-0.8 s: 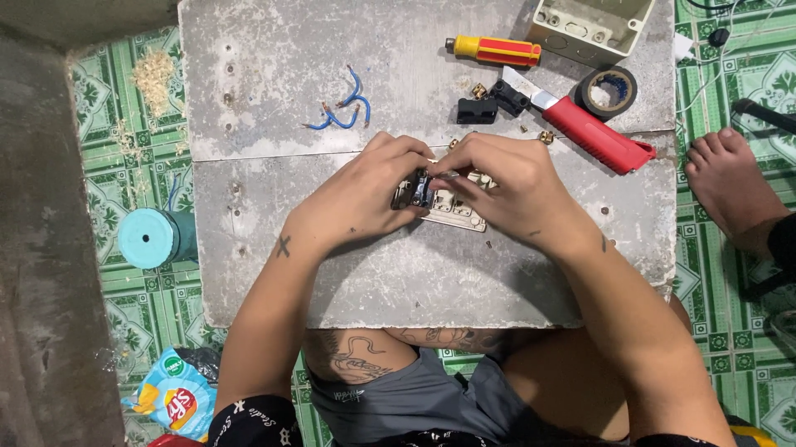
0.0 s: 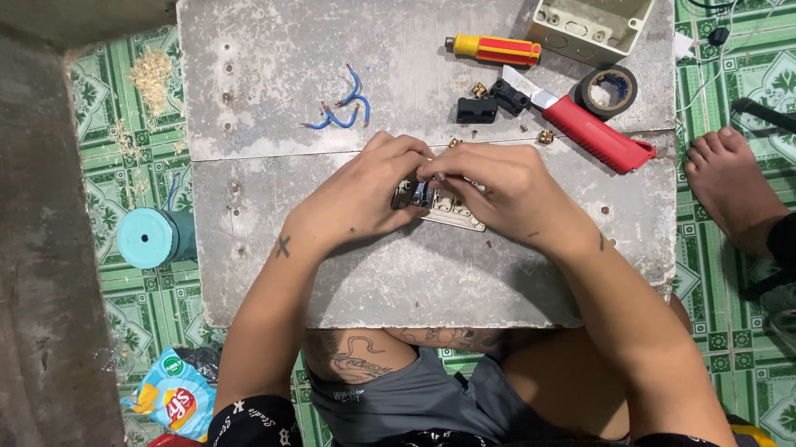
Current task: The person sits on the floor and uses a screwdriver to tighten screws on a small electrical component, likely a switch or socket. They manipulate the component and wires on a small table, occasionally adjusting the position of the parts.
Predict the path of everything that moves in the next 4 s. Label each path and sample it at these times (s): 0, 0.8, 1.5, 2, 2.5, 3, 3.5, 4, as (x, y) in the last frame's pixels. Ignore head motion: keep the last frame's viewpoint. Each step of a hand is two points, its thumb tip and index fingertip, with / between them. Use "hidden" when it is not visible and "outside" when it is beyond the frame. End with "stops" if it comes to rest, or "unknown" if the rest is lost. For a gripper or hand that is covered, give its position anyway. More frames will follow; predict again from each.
metal screwdriver shaft: (442, 176) (439, 179) (458, 176) (454, 183) (467, 181) (460, 180) (447, 172) (454, 177)
right hand: (430, 178)/(421, 177) (429, 177)/(417, 180) (432, 179)/(439, 177) (427, 185)/(420, 181) (434, 180)/(433, 185) (428, 180)/(433, 181) (431, 178)/(421, 175) (433, 178)/(428, 184)

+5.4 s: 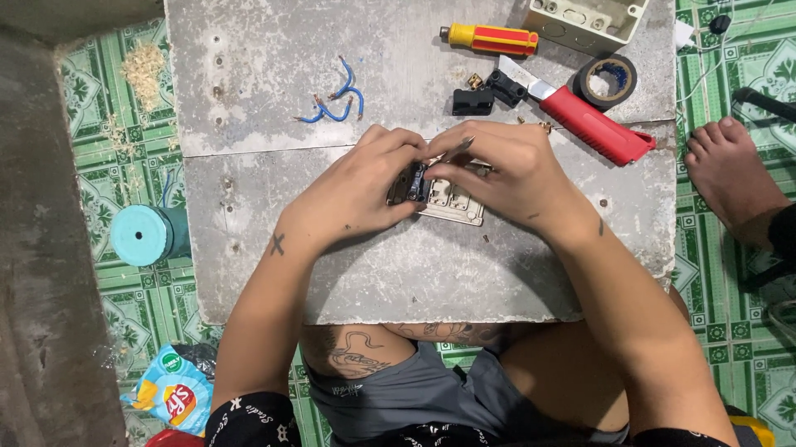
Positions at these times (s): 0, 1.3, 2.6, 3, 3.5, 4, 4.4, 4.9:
metal screwdriver shaft: (449, 153) (457, 154) (465, 156) (453, 157) (468, 151) (469, 141) (457, 145) (457, 147)
right hand: (418, 167)/(421, 158) (424, 164)/(422, 159) (432, 160)/(419, 160) (432, 161)/(416, 161) (432, 162)/(442, 157) (433, 156)/(445, 156) (430, 162)/(435, 161) (430, 163)/(435, 162)

